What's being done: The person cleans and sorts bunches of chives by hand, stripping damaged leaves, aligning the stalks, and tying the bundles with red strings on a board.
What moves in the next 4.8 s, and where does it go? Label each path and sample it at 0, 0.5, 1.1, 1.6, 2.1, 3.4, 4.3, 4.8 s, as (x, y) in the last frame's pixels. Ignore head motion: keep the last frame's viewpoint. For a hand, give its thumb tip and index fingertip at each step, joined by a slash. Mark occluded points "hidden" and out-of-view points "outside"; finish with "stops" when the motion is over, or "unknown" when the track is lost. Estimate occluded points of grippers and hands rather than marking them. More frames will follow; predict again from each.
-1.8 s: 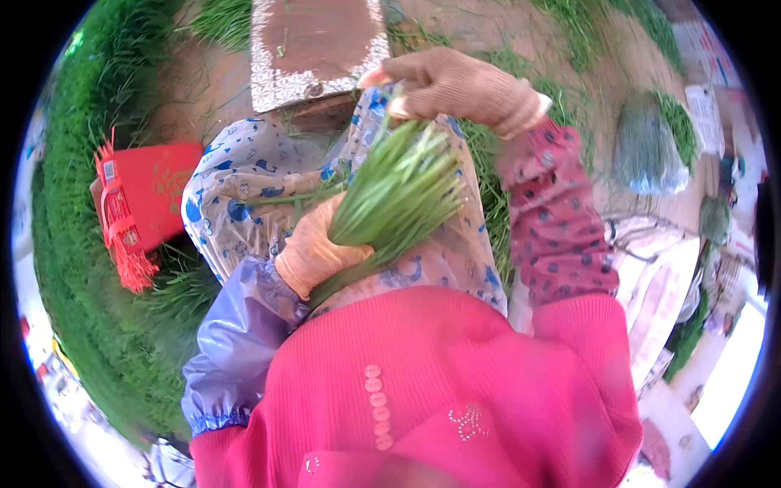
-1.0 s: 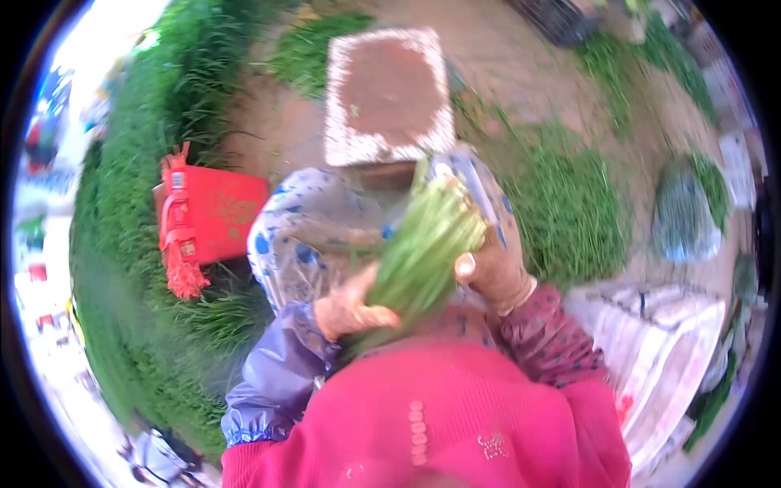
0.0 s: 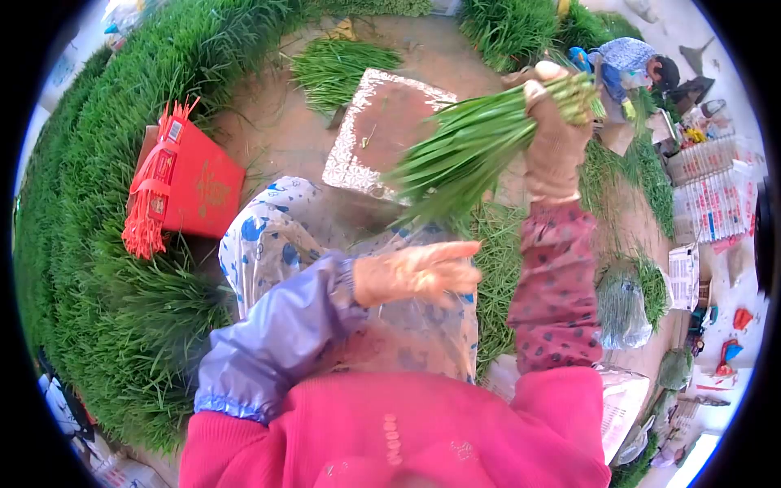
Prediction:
bunch of green chives: (488, 140) (386, 179) (443, 95) (396, 120) (422, 109) (537, 162) (424, 190) (345, 144)
left hand: (437, 283)/(469, 245) (364, 168)/(422, 175) (424, 172)/(422, 108) (393, 113)/(404, 118) (411, 152)/(407, 112) (364, 238)/(370, 204) (420, 179)/(446, 164) (348, 193)/(372, 154)
right hand: (529, 88)/(535, 75) (386, 279)/(376, 261) (430, 123)/(425, 98) (392, 144)/(395, 121) (394, 108)/(401, 99) (585, 162)/(576, 150) (423, 252)/(407, 241) (475, 230)/(471, 201)

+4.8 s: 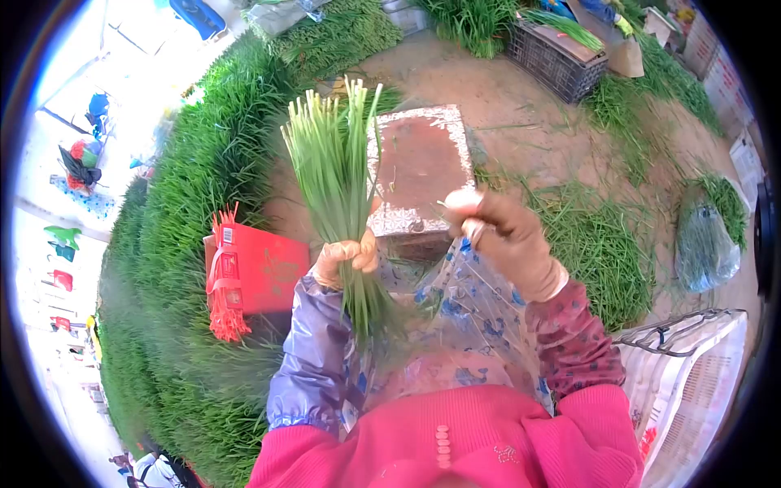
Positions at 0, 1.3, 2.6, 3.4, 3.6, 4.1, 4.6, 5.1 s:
bunch of green chives: (342, 207) (407, 278) (393, 279) (392, 283) (397, 282) (401, 293) (410, 298) (348, 295)
left hand: (355, 247)/(373, 204) (398, 330)/(414, 297) (407, 333)/(408, 289) (359, 308)/(408, 295) (368, 308)/(407, 300) (380, 305)/(419, 309) (409, 320)/(430, 314) (341, 332)/(369, 299)
right hand: (467, 240)/(450, 215) (493, 215)/(486, 182) (425, 306)/(422, 305) (425, 330)/(418, 325) (432, 342)/(421, 341) (406, 337)/(403, 330) (416, 361)/(408, 363) (470, 265)/(456, 277)

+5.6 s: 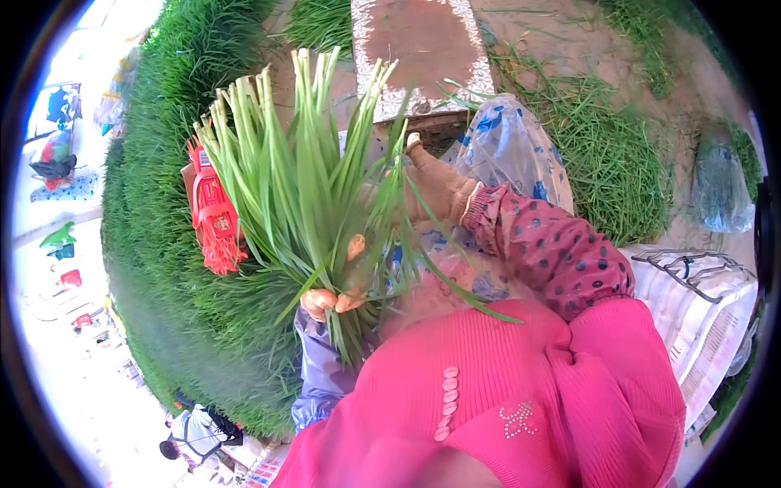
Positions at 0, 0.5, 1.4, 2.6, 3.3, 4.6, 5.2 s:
bunch of green chives: (315, 207) (375, 196) (385, 180) (399, 180) (410, 185) (420, 220) (431, 147)
left hand: (325, 309)/(356, 249) (389, 267)/(381, 216) (398, 229)/(366, 158) (382, 214)/(437, 180) (372, 210)/(420, 191) (409, 203)/(420, 176) (369, 181)/(363, 127)
right hand: (405, 134)/(375, 175) (407, 94)/(382, 107) (405, 100)/(374, 112) (423, 72)/(412, 51) (409, 118)/(391, 75) (453, 109)/(422, 97) outside

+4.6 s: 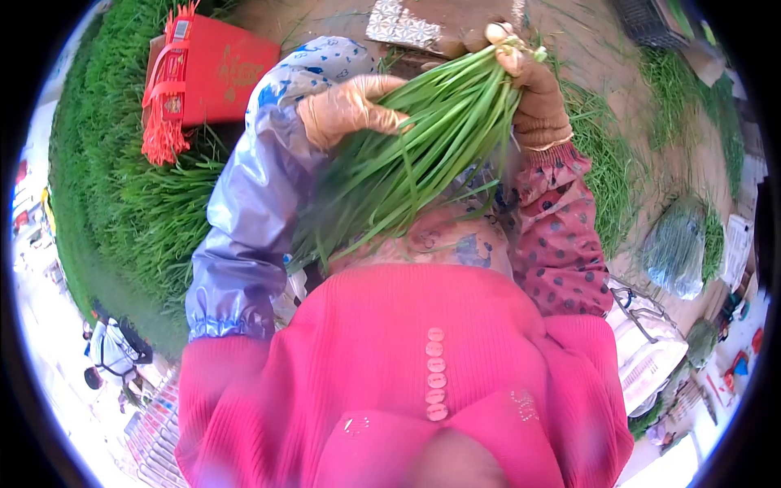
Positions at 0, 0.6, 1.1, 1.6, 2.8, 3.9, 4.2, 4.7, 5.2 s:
bunch of green chives: (415, 146) (459, 76) (648, 27) outside (445, 29) (436, 95) (493, 17) (592, 87) (582, 121)
left hand: (408, 124)/(425, 103) (365, 88)/(383, 32) (391, 123)/(412, 65) (476, 1)/outside (405, 51)/(503, 64) (428, 142)/(450, 136) (214, 70)/(222, 55) (143, 134)/(139, 126) (192, 104)/(189, 100)
right hand: (507, 50)/(475, 24) outside unknown

